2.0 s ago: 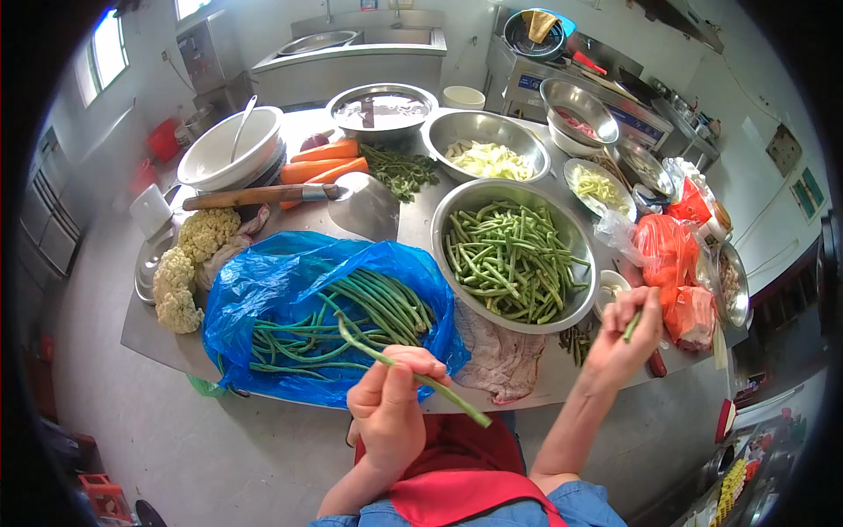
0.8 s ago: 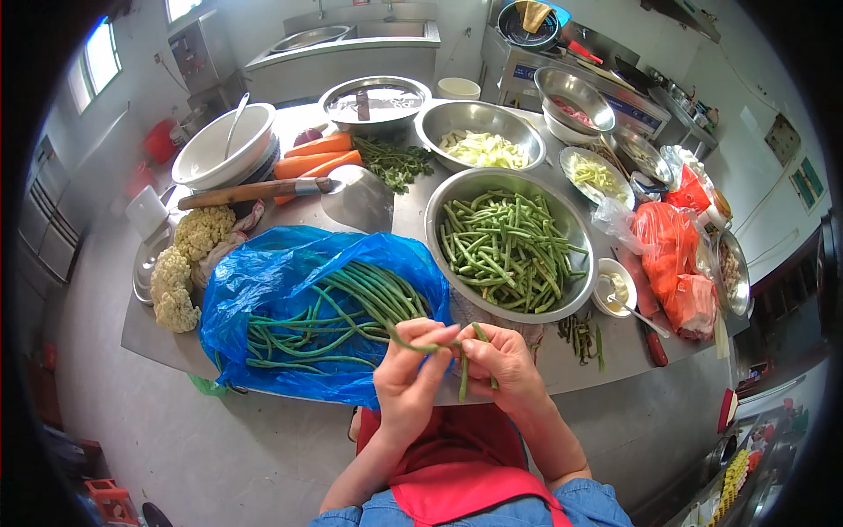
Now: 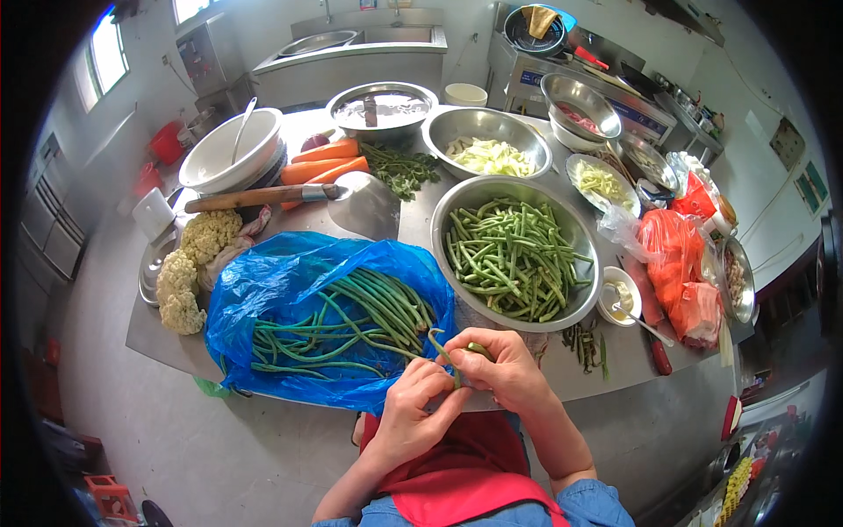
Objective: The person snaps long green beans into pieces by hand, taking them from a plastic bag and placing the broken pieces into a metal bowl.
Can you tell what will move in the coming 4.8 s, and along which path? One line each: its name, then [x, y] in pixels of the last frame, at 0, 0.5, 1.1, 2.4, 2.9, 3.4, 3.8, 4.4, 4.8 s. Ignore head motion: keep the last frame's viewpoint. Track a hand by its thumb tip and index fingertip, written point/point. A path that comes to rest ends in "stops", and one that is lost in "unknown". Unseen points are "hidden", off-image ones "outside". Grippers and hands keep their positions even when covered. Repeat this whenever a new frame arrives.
long green bean: [447, 358] [470, 365] [463, 368] hidden hidden hidden hidden hidden hidden
long green bean with curled tip: hidden hidden hidden [371, 342] [362, 346] [371, 349] [383, 354] [382, 352] [352, 358]
left hand: [467, 394]/[462, 388] [442, 359]/[447, 335] [445, 366]/[453, 352] [421, 413]/[424, 405] [416, 379]/[427, 374] [444, 391]/[451, 387] [452, 394]/[459, 383] [391, 373]/[406, 361] [378, 362]/[386, 348]
right hand: [460, 349]/[447, 352] [472, 345]/[463, 362] [460, 369]/[468, 361] [436, 361]/[455, 361] [436, 405]/[444, 404] [551, 364]/[547, 353] [485, 363]/[479, 351] [457, 377]/[455, 367] [455, 381]/[450, 369]

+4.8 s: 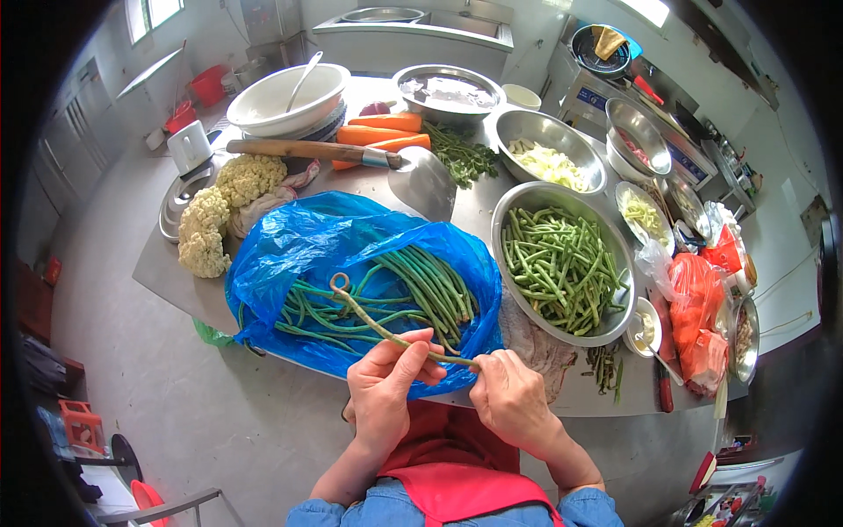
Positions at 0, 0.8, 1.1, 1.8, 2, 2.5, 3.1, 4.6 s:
long green bean with curled tip: [389, 335] [401, 324] [408, 386] [445, 333] [434, 352] [428, 351] [453, 373] hidden
left hand: [420, 345]/[428, 331] [442, 351]/[450, 342] [473, 396]/[476, 385] [454, 382]/[457, 374] [409, 339]/[424, 335] [412, 359]/[411, 347] [449, 371]/[450, 355] [376, 394]/[380, 381]
right hand: [485, 377]/[484, 365] [463, 368]/[466, 363] [510, 325]/[505, 334] [460, 368]/[453, 363] [461, 382]/[456, 384] [567, 302]/[560, 303] [455, 380]/[462, 364] [417, 356]/[417, 346]

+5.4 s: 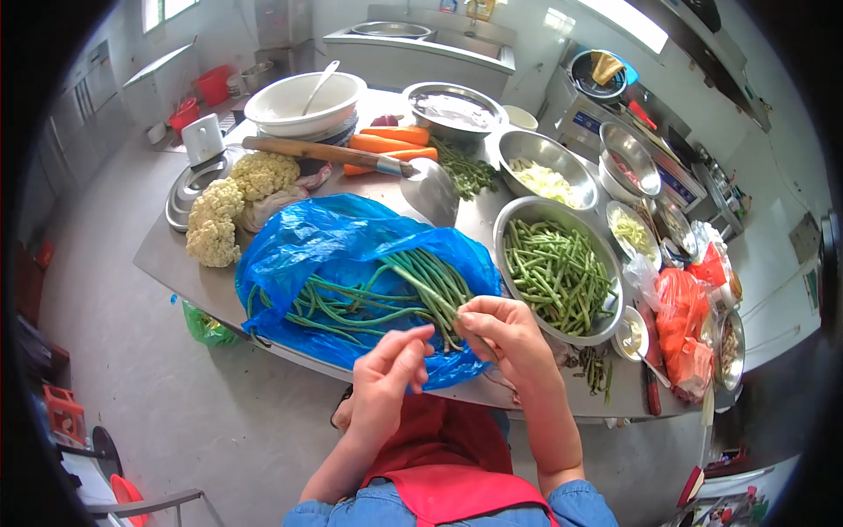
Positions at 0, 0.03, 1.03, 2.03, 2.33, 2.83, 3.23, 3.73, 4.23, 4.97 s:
long green bean: [424, 289] [423, 292] [455, 311] [422, 310] [420, 303] [431, 326] [440, 311] [450, 340] [438, 306] [457, 324]
left hand: [421, 349]/[433, 336] [423, 340]/[436, 329] [478, 332]/[488, 336] [428, 315]/[435, 300] [436, 313]/[441, 303] [452, 350]/[465, 339] [458, 336]/[465, 315] [490, 375]/[503, 379] [452, 329]/[460, 313] [465, 341]/[472, 330]
right hand: [466, 314]/[459, 318] [469, 317]/[461, 321] [442, 477]/[453, 472] [490, 361]/[469, 366] [480, 353]/[462, 369] [508, 319]/[495, 330] [483, 343]/[472, 354] [501, 314]/[495, 329] [477, 346]/[468, 358] [490, 339]/[480, 348]

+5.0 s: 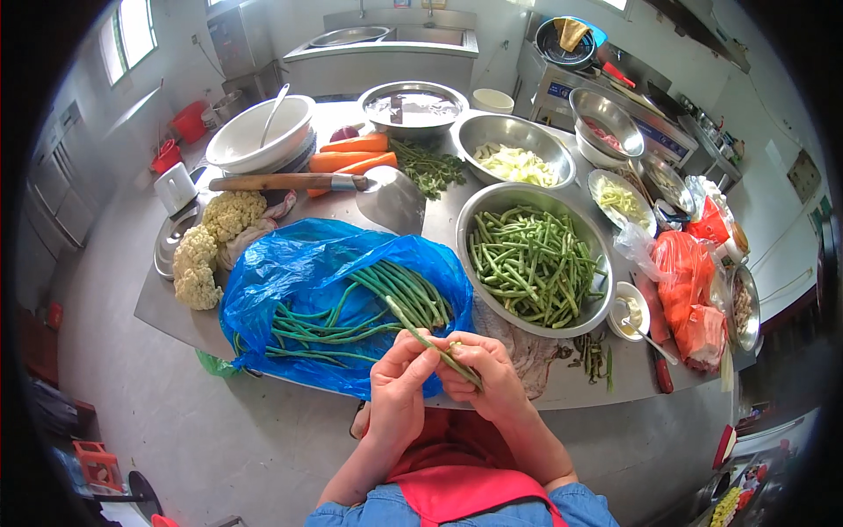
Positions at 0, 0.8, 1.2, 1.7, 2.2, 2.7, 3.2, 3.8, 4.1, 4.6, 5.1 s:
long green bean: [421, 337] [382, 332] [432, 311] [382, 322] [389, 324] [409, 323] [423, 328] [422, 319] [450, 333] [468, 390] [493, 396]
left hand: [432, 353]/[439, 340] [447, 382]/[461, 379] [436, 367]/[459, 339] [413, 345]/[426, 328] [433, 354]/[440, 340] [453, 386]/[462, 378] [409, 352]/[405, 336] [398, 345]/[397, 334] [423, 373]/[420, 369] [438, 384]/[438, 378] [473, 404]/[477, 400]
right hand: [459, 347]/[449, 358] [469, 332]/[465, 338] [462, 353]/[444, 352] [455, 364]/[449, 368] [446, 354]/[438, 362] [453, 339]/[439, 347] [451, 353]/[451, 353] [454, 339]/[446, 341] [475, 335]/[469, 336] [464, 369]/[460, 365] [484, 377]/[482, 371]

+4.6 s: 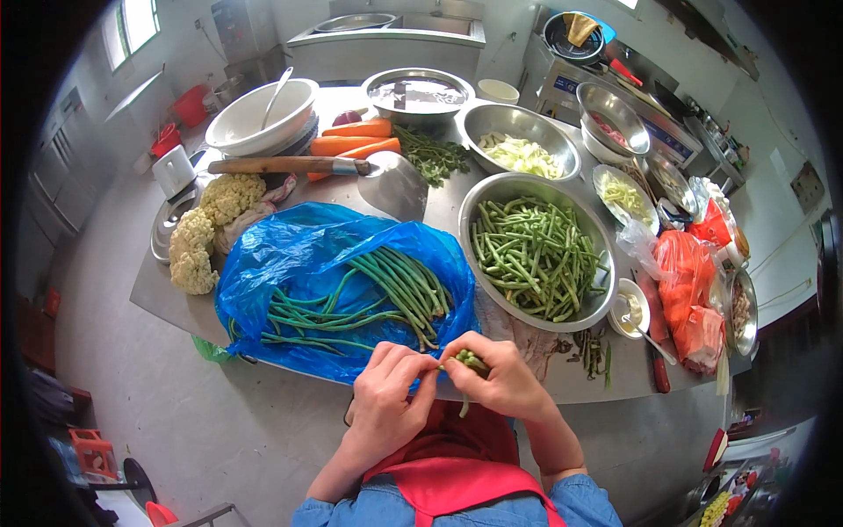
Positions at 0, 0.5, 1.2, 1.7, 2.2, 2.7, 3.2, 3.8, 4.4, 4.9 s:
long green bean: [465, 382] [489, 388] hidden hidden hidden hidden hidden hidden hidden hidden
long green bean: hidden hidden hidden hidden [387, 305] [401, 302] [410, 309] [416, 317] [385, 340] [417, 330]
left hand: [434, 375]/[434, 368] [469, 396]/[473, 392] [544, 380]/[561, 351] [412, 361]/[420, 356] [408, 329]/[427, 325] [424, 332]/[438, 332] [475, 372]/[435, 305] [421, 338]/[424, 304] [415, 355]/[434, 349] [454, 356]/[472, 347]
right hand: [461, 360]/[457, 356] [481, 369]/[479, 363] [552, 280]/[553, 268] [443, 314]/[458, 310] [438, 369]/[435, 367] [464, 439]/[453, 438] [571, 347]/[568, 320] [476, 360]/[468, 380] [625, 344]/[615, 358] [483, 372]/[468, 380]

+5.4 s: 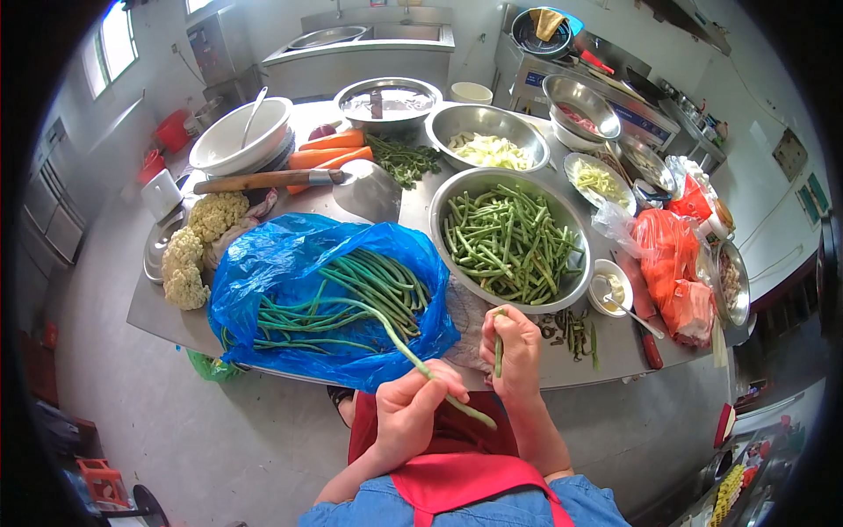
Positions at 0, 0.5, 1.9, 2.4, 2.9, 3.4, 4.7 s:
long green bean: [399, 343] [390, 312] [411, 326] [409, 327] [426, 310] [420, 331] [459, 342]
left hand: [438, 374]/[457, 382] [430, 353]/[450, 339] [420, 335]/[423, 326] [458, 375]/[463, 360] [460, 367]/[443, 315] [446, 346]/[451, 331] [415, 334]/[414, 311]
right hand: [496, 324]/[489, 334] [448, 358]/[438, 372] [457, 364]/[450, 372] [488, 330]/[481, 338] [459, 342]/[447, 345] [463, 357]/[459, 358] [480, 355]/[476, 357]

